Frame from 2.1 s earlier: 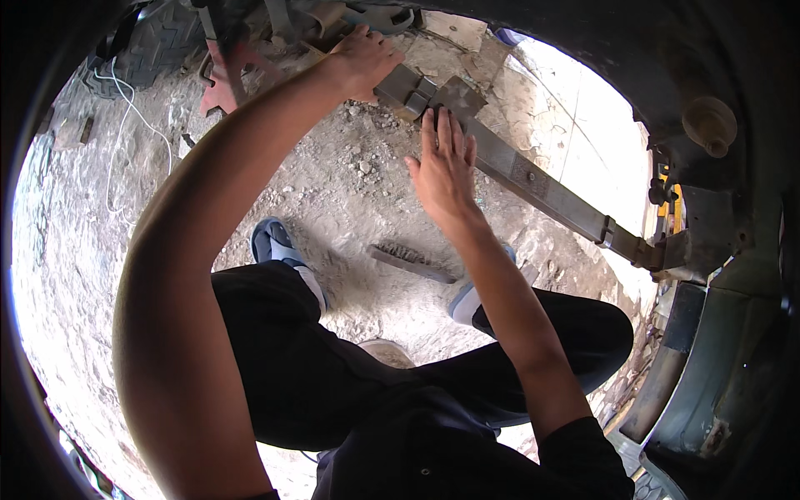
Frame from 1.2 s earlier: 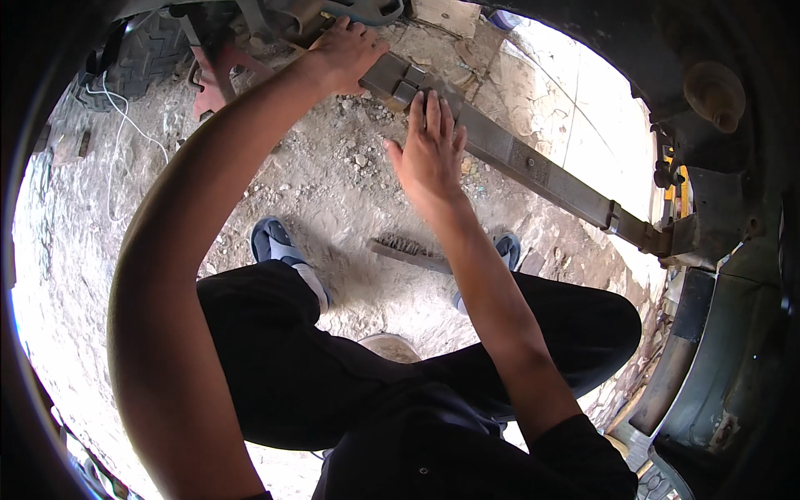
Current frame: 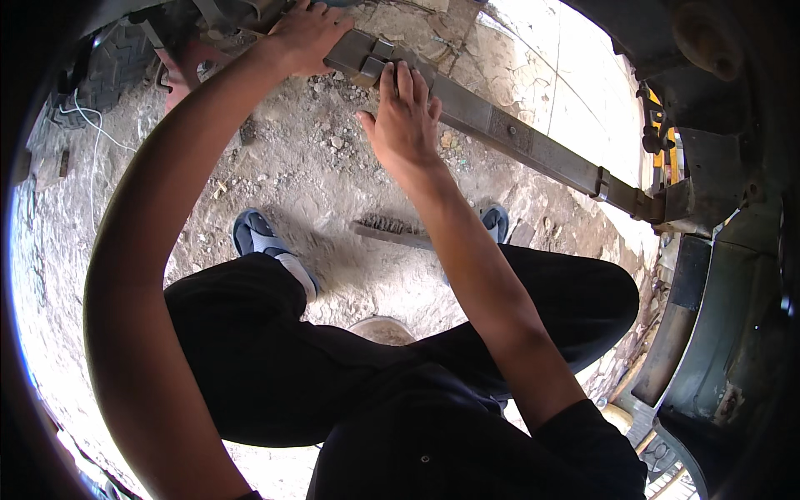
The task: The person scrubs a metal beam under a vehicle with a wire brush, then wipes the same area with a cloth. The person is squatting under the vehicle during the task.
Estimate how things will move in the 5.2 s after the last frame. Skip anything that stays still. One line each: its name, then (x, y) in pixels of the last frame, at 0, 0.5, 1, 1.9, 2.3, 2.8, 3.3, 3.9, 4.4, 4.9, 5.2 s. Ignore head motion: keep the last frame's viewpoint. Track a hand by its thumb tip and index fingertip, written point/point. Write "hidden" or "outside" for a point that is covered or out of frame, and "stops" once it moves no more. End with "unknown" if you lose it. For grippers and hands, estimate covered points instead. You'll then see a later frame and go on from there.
small gray-brown abrasive cloth: (411, 67) (405, 68) (408, 64) (409, 73) (407, 71) (406, 59) (405, 60) (411, 62) (404, 63) (393, 71) (393, 65)
left hand: (320, 67)/(344, 22) (321, 65)/(345, 21) (325, 68)/(341, 24) (320, 66)/(346, 23) (320, 68)/(345, 23) (321, 65)/(345, 20) (319, 65)/(343, 21) (321, 67)/(333, 23) (313, 65)/(340, 19) (304, 65)/(334, 21) (300, 64)/(334, 21)
right hand: (359, 116)/(392, 67) (362, 125)/(394, 73) (366, 120)/(395, 70) (368, 125)/(392, 76) (363, 125)/(390, 76) (371, 109)/(395, 65) (362, 105)/(394, 61) (364, 108)/(396, 61) (358, 116)/(389, 65) (346, 118)/(379, 69) (352, 103)/(375, 65)

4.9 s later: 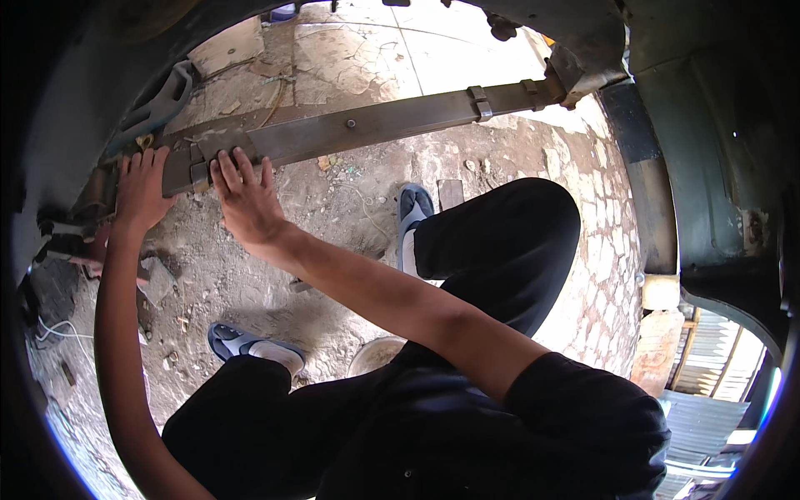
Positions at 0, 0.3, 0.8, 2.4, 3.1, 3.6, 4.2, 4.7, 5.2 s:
left hand: (167, 195)/(162, 147) (164, 196)/(162, 147) (163, 197)/(162, 146) (161, 200)/(160, 149) (164, 197)/(162, 148) (164, 204)/(159, 156) (174, 199)/(165, 149) (179, 187)/(170, 141) (180, 182)/(173, 140)
right hand: (222, 212)/(215, 159) (217, 199)/(210, 158) (218, 207)/(210, 166) (213, 206)/(209, 165) (215, 199)/(210, 163) (218, 212)/(209, 173) (227, 219)/(218, 170) (230, 201)/(221, 151) (231, 198)/(224, 149)

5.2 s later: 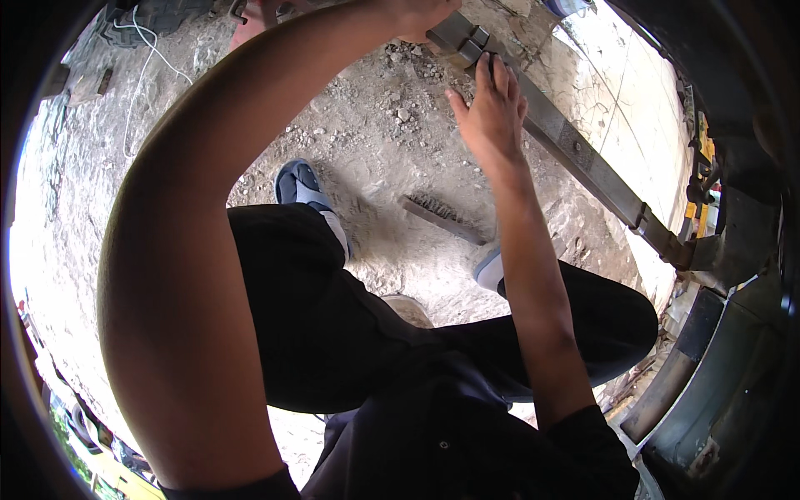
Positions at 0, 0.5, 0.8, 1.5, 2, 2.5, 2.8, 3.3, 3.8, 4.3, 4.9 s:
right hand: (449, 93)/(485, 58) (464, 97)/(483, 63) (476, 80)/(493, 46) (448, 91)/(493, 43) (437, 104)/(482, 56) (436, 108)/(484, 55) (442, 93)/(490, 48) (444, 101)/(487, 53) (446, 91)/(488, 47) (444, 89)/(490, 47) (444, 97)/(491, 55)

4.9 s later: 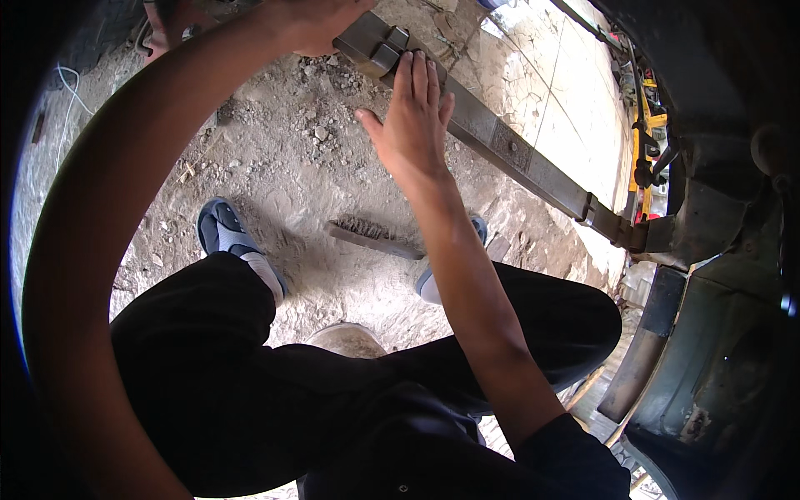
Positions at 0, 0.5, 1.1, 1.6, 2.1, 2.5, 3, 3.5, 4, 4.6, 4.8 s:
small gray-brown abrasive cloth: (421, 57) (422, 56) (426, 48) (421, 51) (430, 43) (422, 54) (421, 53) (421, 64) (423, 58) stops
right hand: (361, 110)/(412, 57) (361, 111)/(412, 57) (363, 93)/(415, 43) (365, 100)/(413, 48) (364, 103)/(410, 50) (360, 104)/(405, 54) (358, 98)/(409, 51) (380, 114)/(408, 68) (368, 110)/(410, 62) (359, 116)/(402, 68) (360, 104)/(406, 58)

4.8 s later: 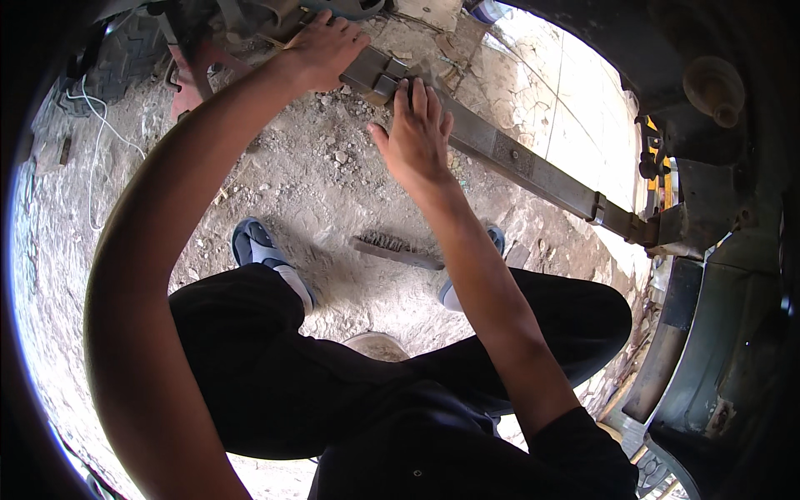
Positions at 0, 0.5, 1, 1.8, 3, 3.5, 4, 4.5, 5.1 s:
right hand: (370, 129)/(406, 84) (366, 130)/(407, 83) (385, 137)/(423, 84) (376, 140)/(411, 83) (381, 132)/(414, 77) (381, 134)/(411, 78) (377, 134)/(410, 80) (373, 149)/(407, 92) (373, 134)/(409, 82)

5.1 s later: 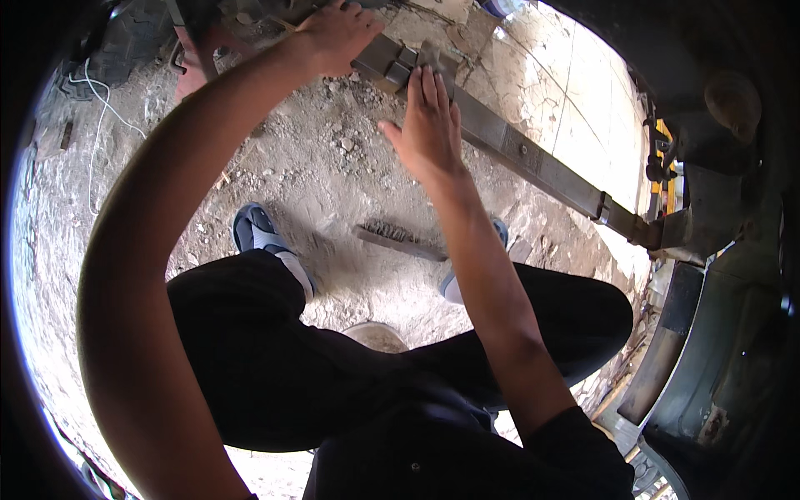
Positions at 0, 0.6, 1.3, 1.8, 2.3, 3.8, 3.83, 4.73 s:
right hand: (383, 122)/(422, 71) (392, 116)/(424, 69) (392, 123)/(422, 73) (394, 114)/(428, 66) (392, 107)/(426, 60) (382, 116)/(425, 67) (381, 121)/(423, 71) (384, 112)/(425, 67)

